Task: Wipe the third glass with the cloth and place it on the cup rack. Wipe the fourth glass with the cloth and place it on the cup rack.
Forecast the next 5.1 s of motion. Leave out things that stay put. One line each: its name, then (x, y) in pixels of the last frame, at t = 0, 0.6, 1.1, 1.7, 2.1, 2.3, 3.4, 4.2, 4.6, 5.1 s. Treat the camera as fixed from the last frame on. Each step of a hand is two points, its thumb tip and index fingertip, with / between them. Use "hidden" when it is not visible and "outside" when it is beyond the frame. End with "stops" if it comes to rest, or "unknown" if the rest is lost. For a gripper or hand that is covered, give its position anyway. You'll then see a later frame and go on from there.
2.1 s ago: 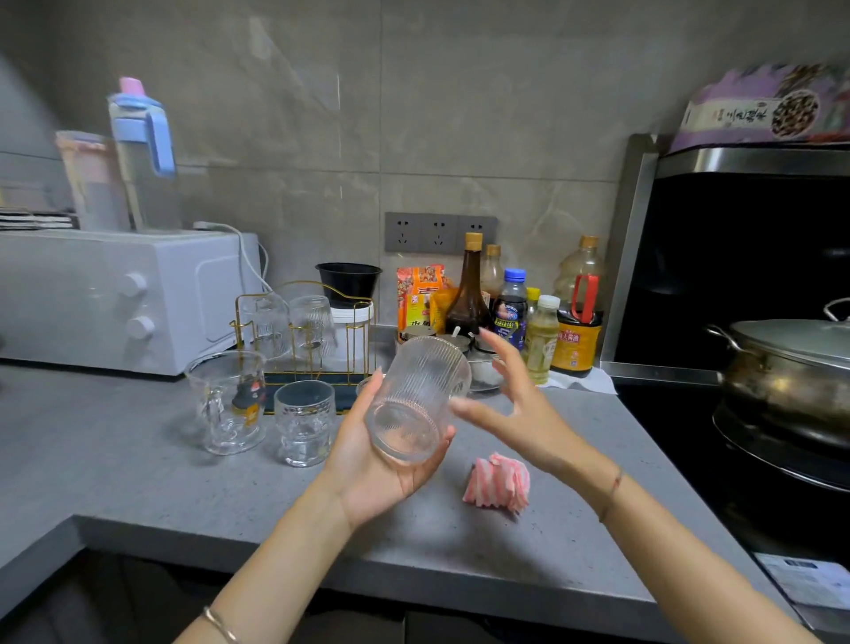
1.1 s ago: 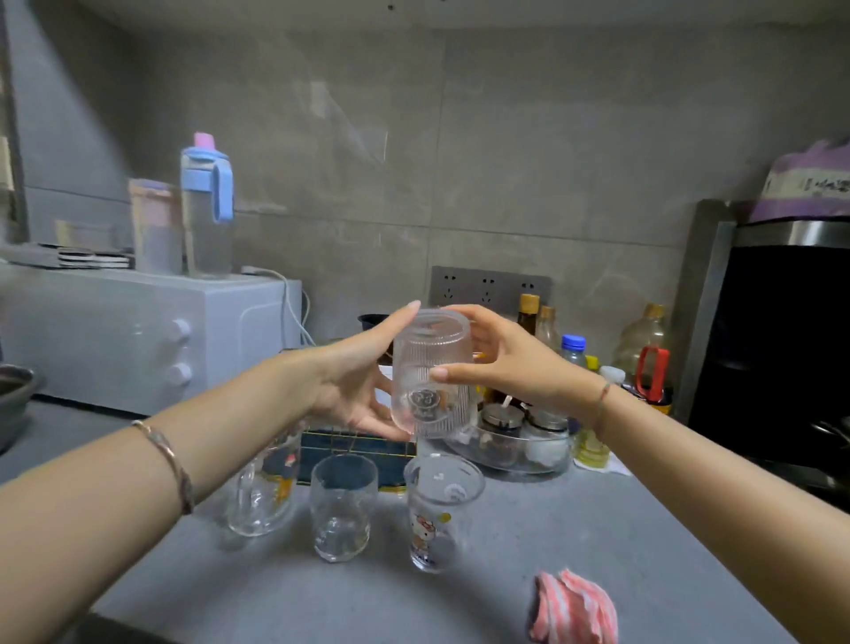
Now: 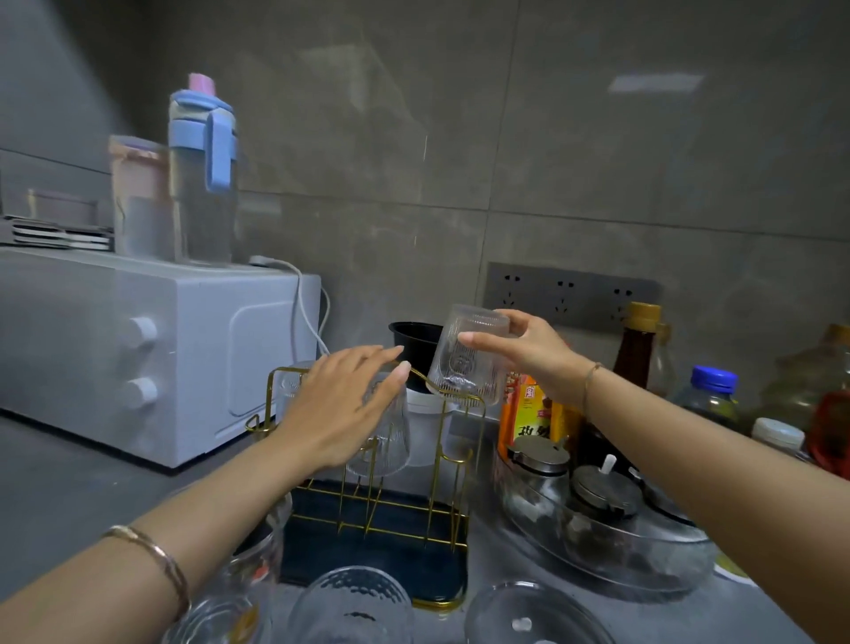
ribbed clear glass: (470, 355) (447, 436) (448, 438) stops
Hello Kitty glass: (535, 621) (535, 621) (535, 621) (535, 621) (535, 621) (507, 643) outside (759, 617) outside outside
left hand: (405, 369)/(403, 340) (400, 370)/(404, 341) (402, 373)/(404, 344) (461, 449)/(433, 378) outside/(470, 574) outside/(472, 609) outside unknown
right hand: (460, 339)/(474, 315) (440, 429)/(444, 391) (445, 417)/(446, 386) (543, 441)/(532, 423) outside outside outside unknown

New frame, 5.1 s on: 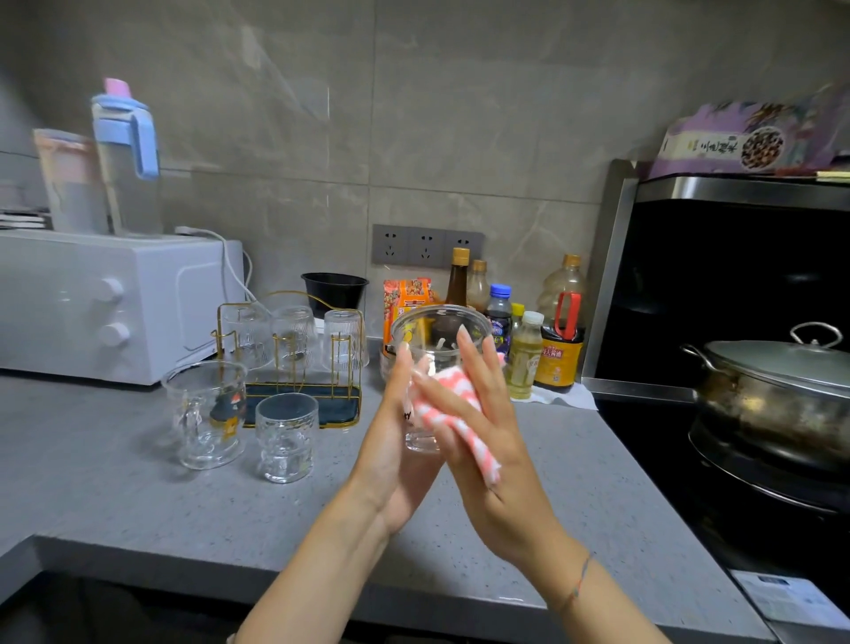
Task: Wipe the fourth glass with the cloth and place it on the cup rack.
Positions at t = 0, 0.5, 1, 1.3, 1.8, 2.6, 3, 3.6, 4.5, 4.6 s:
Hello Kitty glass: (437, 368) (430, 393) (438, 421) (433, 413) (428, 394) (427, 407) (434, 435) (438, 426) (427, 425) (420, 424)
pink and white striped cloth: (454, 412) (466, 384) (487, 358) (444, 390) (448, 408) (435, 456) (456, 405) (468, 407) (450, 390) (437, 408)
left hand: (408, 352)/(489, 370) (400, 362)/(458, 364) (421, 379)/(458, 401) (410, 374)/(462, 388) (417, 370)/(469, 381) (401, 391)/(450, 394) (412, 404)/(456, 396) (416, 392)/(478, 399) (407, 383)/(462, 380) (399, 383)/(462, 384)
right hand: (435, 412)/(416, 358) (442, 383)/(432, 327) (483, 324)/(463, 303) (421, 389)/(413, 350) (439, 422)/(435, 367) (408, 484)/(412, 414) (453, 400)/(448, 343) (461, 405)/(439, 356) (436, 396)/(421, 345) (425, 420)/(406, 365)

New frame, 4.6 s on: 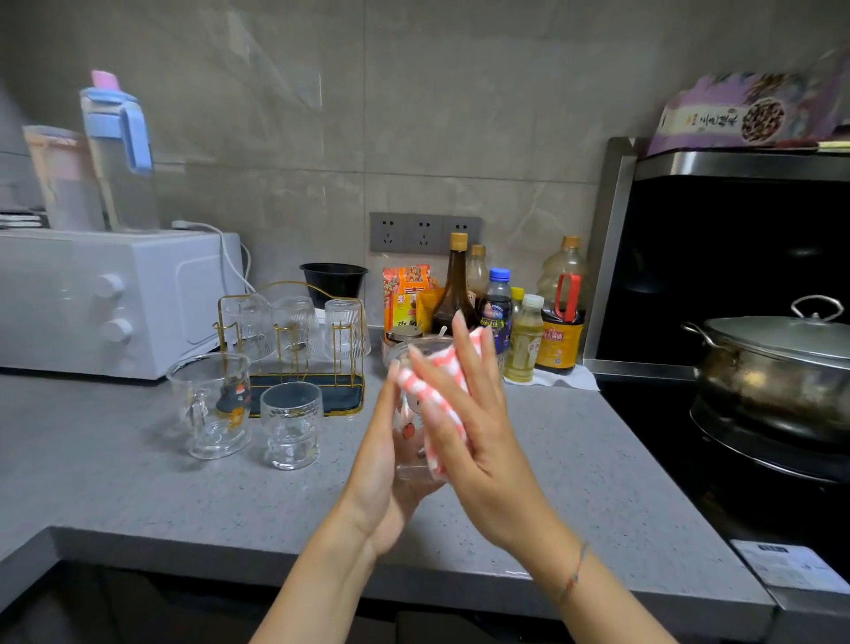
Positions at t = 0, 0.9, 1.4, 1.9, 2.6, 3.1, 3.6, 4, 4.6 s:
Hello Kitty glass: (422, 408) (426, 386) (441, 410) (434, 386) (421, 380) (432, 413) (414, 383) (437, 411) (436, 509)
pink and white striped cloth: (437, 388) (438, 422) (457, 366) (441, 432) (423, 428) (447, 372) (419, 442) (453, 373) (465, 437)
left hand: (400, 366)/(462, 365) (409, 366)/(468, 386) (419, 367)/(470, 377) (416, 370)/(470, 388) (391, 359)/(462, 378) (406, 366)/(463, 374) (388, 365)/(459, 386) (413, 371)/(470, 387) (408, 452)/(460, 466)
right hand: (426, 400)/(406, 348) (430, 432)/(413, 372) (454, 370)/(431, 325) (437, 443)/(409, 388) (421, 437)/(400, 376) (447, 371)/(433, 320) (415, 456)/(386, 407) (459, 358)/(428, 332) (435, 382)/(420, 430)

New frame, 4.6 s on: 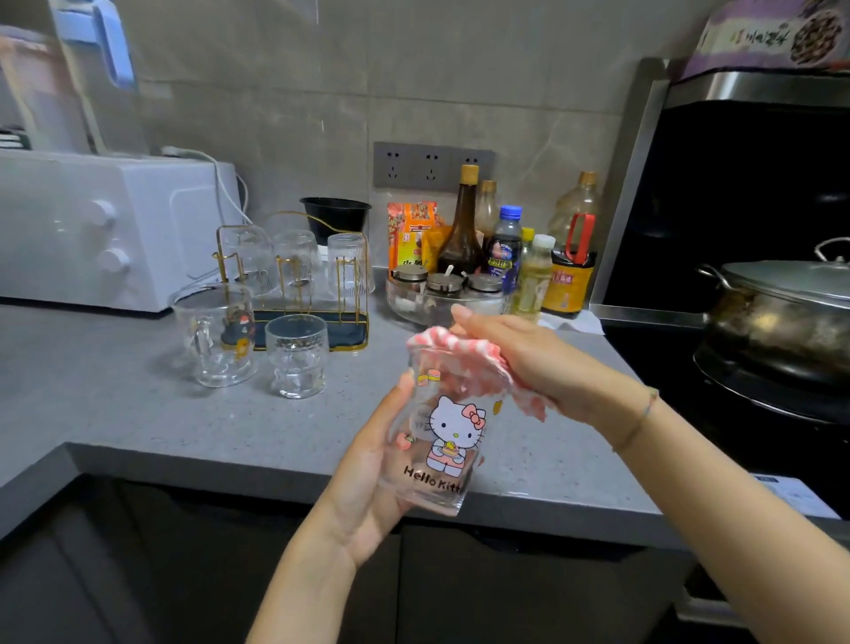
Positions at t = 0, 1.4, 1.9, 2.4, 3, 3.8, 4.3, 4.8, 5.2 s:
Hello Kitty glass: (445, 429) (450, 455) (449, 417) (454, 437) (460, 405) (465, 419) (462, 393) (469, 404) (464, 396)
pink and white striped cloth: (475, 361) (458, 446) (477, 407) (461, 434) (477, 408) (474, 417) (492, 385) (477, 398) (470, 396)
left hand: (418, 373)/(469, 391) (460, 478)/(415, 418) (395, 401)/(433, 407) (432, 402)/(424, 391) (400, 362)/(417, 343) (425, 407)/(426, 363) (411, 343)/(436, 368) (450, 388)/(434, 358) (416, 375)/(433, 349)
right hand: (447, 305)/(430, 354) (445, 494)/(409, 457) (445, 446)/(441, 413) (452, 462)/(426, 423) (447, 434)/(443, 393) (464, 416)/(435, 393) (455, 405)/(459, 387) (460, 430)/(442, 394) (451, 414)/(442, 391)

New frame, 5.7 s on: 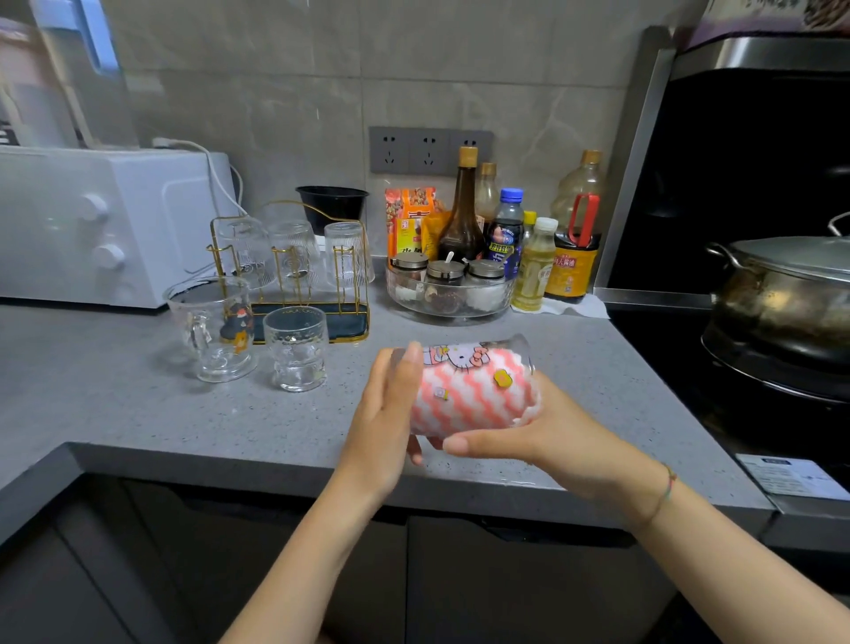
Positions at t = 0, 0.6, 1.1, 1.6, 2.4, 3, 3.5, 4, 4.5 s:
Hello Kitty glass: (465, 389) (474, 392) (465, 387) (467, 379) (472, 397) (446, 372) (462, 400) (473, 392) (468, 389)
pink and white striped cloth: (471, 393) (482, 391) (479, 388) (474, 379) (479, 397) (475, 377) (466, 404) (487, 391) (539, 340)
left hand: (428, 340)/(436, 366) (444, 366)/(446, 312) (440, 345)/(441, 354) (424, 356)/(434, 325) (433, 374)/(441, 337) (411, 335)/(430, 352) (438, 380)/(430, 342) (468, 386)/(446, 345) (458, 340)/(505, 374)
right hand: (444, 450)/(428, 390) (469, 403)/(440, 364) (448, 452)/(432, 385) (467, 375)/(447, 364) (499, 377)/(439, 360) (440, 410)/(442, 382) (471, 425)/(421, 396) (470, 408)/(456, 388) (504, 308)/(509, 325)

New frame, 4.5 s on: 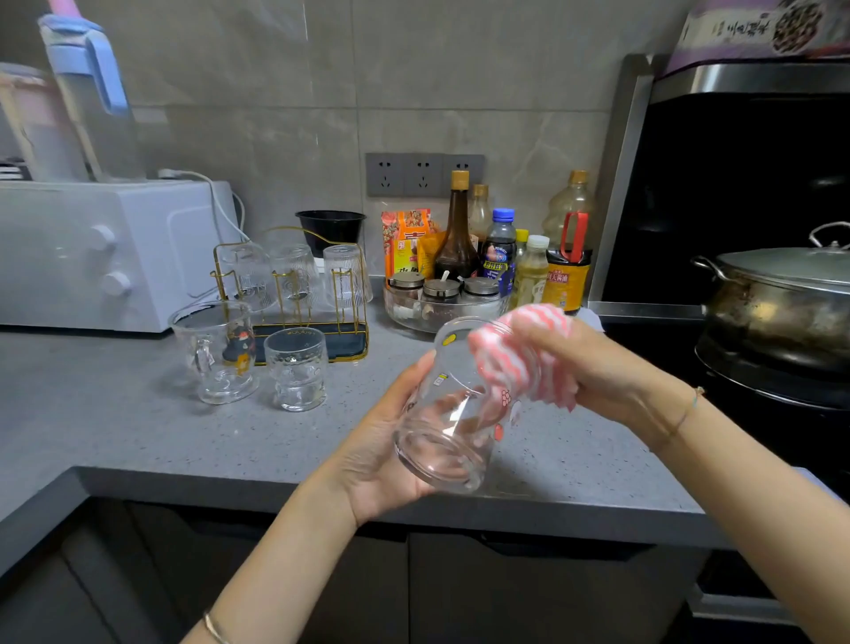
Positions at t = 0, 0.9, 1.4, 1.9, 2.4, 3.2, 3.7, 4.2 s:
Hello Kitty glass: (458, 405) (430, 365) (423, 357) (432, 379) (424, 435) (437, 423) (444, 385) (435, 374)
pink and white striped cloth: (526, 356) (469, 334) (464, 333) (493, 349) (457, 385) (472, 383) (493, 358) (489, 350)
left hand: (446, 359)/(495, 389) (417, 313)/(481, 342) (418, 307)/(483, 334) (402, 336)/(465, 353) (431, 414)/(444, 408) (476, 466)/(458, 395) (474, 415)/(462, 365) (434, 390)/(489, 380)
right hand: (492, 327)/(497, 342) (459, 376)/(452, 311) (455, 370)/(444, 309) (475, 352)/(446, 318) (502, 344)/(427, 353) (445, 339)/(453, 381) (469, 303)/(460, 350) (474, 290)/(458, 342)

